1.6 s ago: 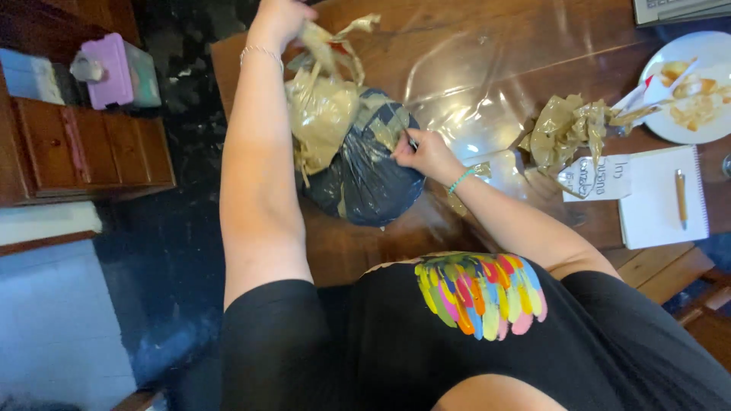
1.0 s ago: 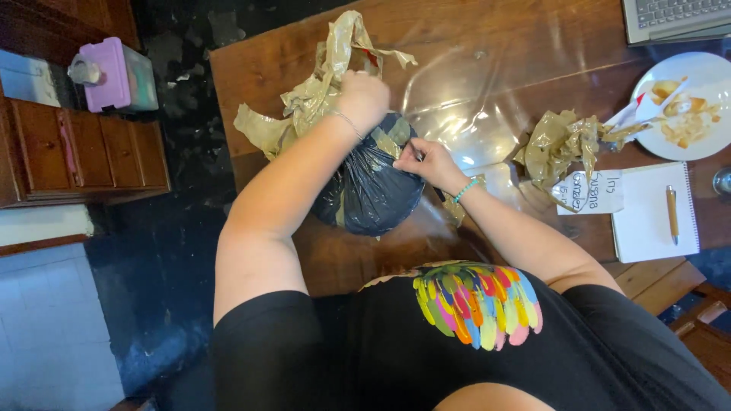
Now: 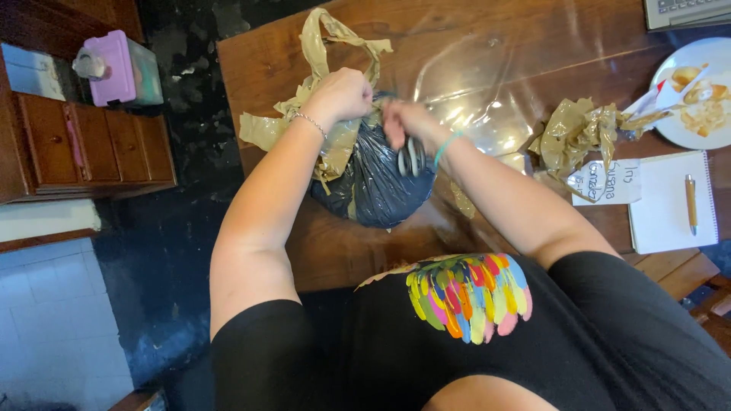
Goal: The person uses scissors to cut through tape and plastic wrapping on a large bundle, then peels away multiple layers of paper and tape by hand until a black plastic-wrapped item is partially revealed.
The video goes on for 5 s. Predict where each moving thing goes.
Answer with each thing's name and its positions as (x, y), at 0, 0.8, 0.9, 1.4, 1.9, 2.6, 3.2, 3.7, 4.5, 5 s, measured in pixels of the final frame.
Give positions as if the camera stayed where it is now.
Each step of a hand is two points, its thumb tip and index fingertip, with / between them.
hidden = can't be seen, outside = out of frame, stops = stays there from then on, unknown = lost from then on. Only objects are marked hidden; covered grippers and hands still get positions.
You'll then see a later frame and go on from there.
scissors: (405, 143) (392, 140) (391, 147) (397, 170) (399, 159) (379, 100) (391, 143) (382, 121) (364, 147) (384, 142)
large crumpled tan tape sheet with red patch: (326, 126) (322, 126) (317, 130) (293, 114) (310, 106) (276, 91) (297, 144) (293, 155) (293, 103) (296, 118)
left hand: (360, 106)/(359, 110) (356, 96)/(333, 94) (346, 98)/(323, 97) (302, 90)/(271, 86) (315, 78)/(300, 47) (354, 90)/(346, 89) (300, 84)/(303, 73) (308, 99)/(294, 94) (342, 144)/(306, 147) (311, 148)/(307, 155)
right hand: (390, 110)/(385, 122) (378, 145)/(396, 145) (392, 149)/(399, 149) (401, 169)/(404, 169) (397, 155)/(403, 157) (360, 122)/(379, 109) (386, 141)/(393, 142) (364, 135)/(390, 125) (345, 178)/(361, 129) (380, 167)/(386, 145)

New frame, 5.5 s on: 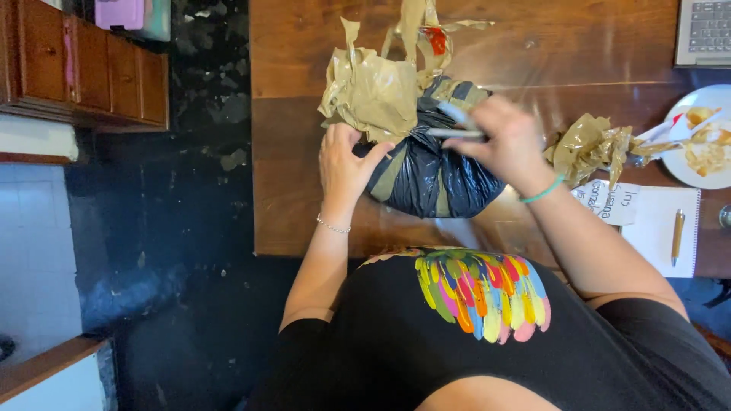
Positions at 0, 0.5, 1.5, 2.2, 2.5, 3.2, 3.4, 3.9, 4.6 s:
black plastic-wrapped bundle: (432, 154) (440, 153) (452, 143) (445, 145) (439, 148) (439, 146) (435, 146) (427, 145) (434, 145)
scissors: (477, 132) (436, 157) (426, 194) (404, 168) (446, 117) (417, 119) (421, 137) (409, 113) (478, 155)
large crumpled tan tape sheet with red patch: (375, 91) (380, 76) (375, 62) (368, 81) (366, 90) (363, 78) (362, 84) (330, 67) (293, 85)
left hand: (395, 146)/(356, 142) (385, 94)/(365, 118) (405, 119)/(410, 116) (396, 121)/(403, 106) (395, 126)/(390, 126) (374, 100)/(373, 97) (343, 80)/(342, 79) (312, 68)/(307, 67) (239, 52)/(235, 46)
right hand: (448, 144)/(470, 130) (424, 158)/(438, 156) (417, 182)/(407, 196) (400, 163)/(390, 176) (442, 110)/(429, 119) (405, 134)/(423, 127) (420, 153)/(429, 151) (388, 126)/(409, 75) (471, 157)/(489, 166)

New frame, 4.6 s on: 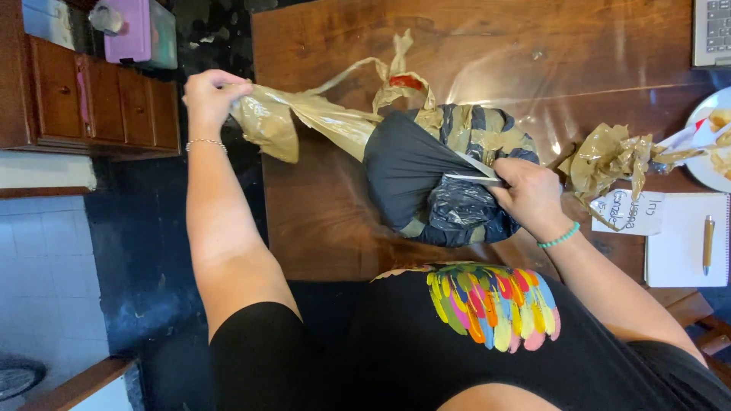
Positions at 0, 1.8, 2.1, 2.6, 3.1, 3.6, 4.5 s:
black plastic-wrapped bundle: (450, 174) (460, 181) (456, 173) (447, 170) (452, 167) (453, 173) (386, 189)
scissors: (496, 179) hidden (652, 46) (655, 62) (640, 82) stops
large crumpled tan tape sheet with red patch: (303, 114) hidden (594, 43) stops
left hand: (248, 88)/(244, 83) (401, 151)/(417, 112) (402, 218)/(398, 173) (434, 197)/(429, 173) (448, 215)/(455, 211) (361, 161)/(371, 166) (289, 242)/(296, 224)

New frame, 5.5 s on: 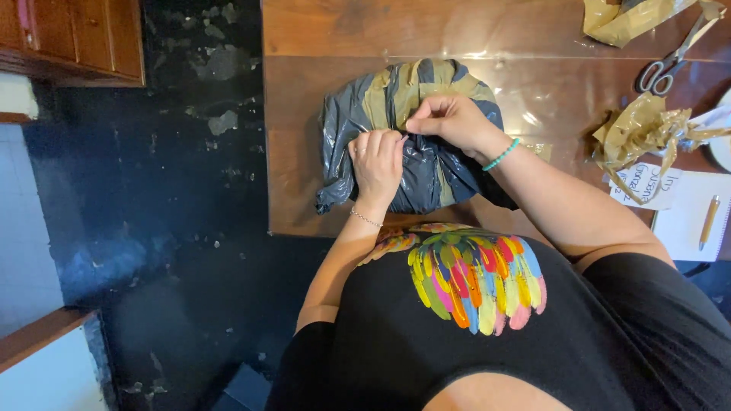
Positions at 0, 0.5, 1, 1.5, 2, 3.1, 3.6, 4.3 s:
narrow tan tape strip: (377, 100) (377, 100) (379, 88) (463, 18) hidden hidden hidden hidden
wide tan tape strip: (459, 87) (459, 87) (459, 87) (459, 87) (459, 87) (431, 94) (429, 102) (430, 100)
left hand: (406, 140)/(399, 141) (379, 165)/(373, 179) (367, 110)/(366, 91) (348, 120)/(350, 98) (335, 97)/(336, 81) (417, 122)/(403, 126) (418, 118)/(400, 82) (417, 120)/(396, 82)

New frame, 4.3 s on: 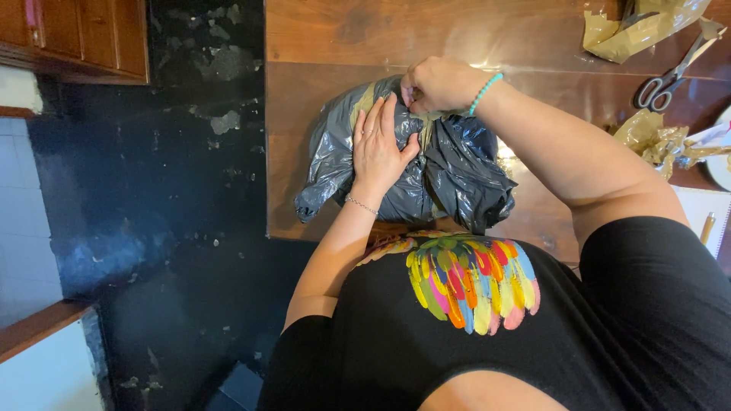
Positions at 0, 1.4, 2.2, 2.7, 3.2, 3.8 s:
black plastic-wrapped bundle: (407, 151) (409, 148) (400, 133) (551, 180) stops
wide tan tape strip: (427, 114) (540, 131) (730, 236) outside (728, 144) (690, 171)
left hand: (414, 134)/(393, 97) (401, 130)/(389, 95) (355, 65)/(359, 69) (579, 182)/(595, 88) (672, 145)/(647, 132) (640, 159)/(644, 164)
right hand: (417, 108)/(412, 105) (575, 123)/(581, 121) (712, 243)/(702, 263) outside (692, 170)/(691, 162) (680, 186)/outside

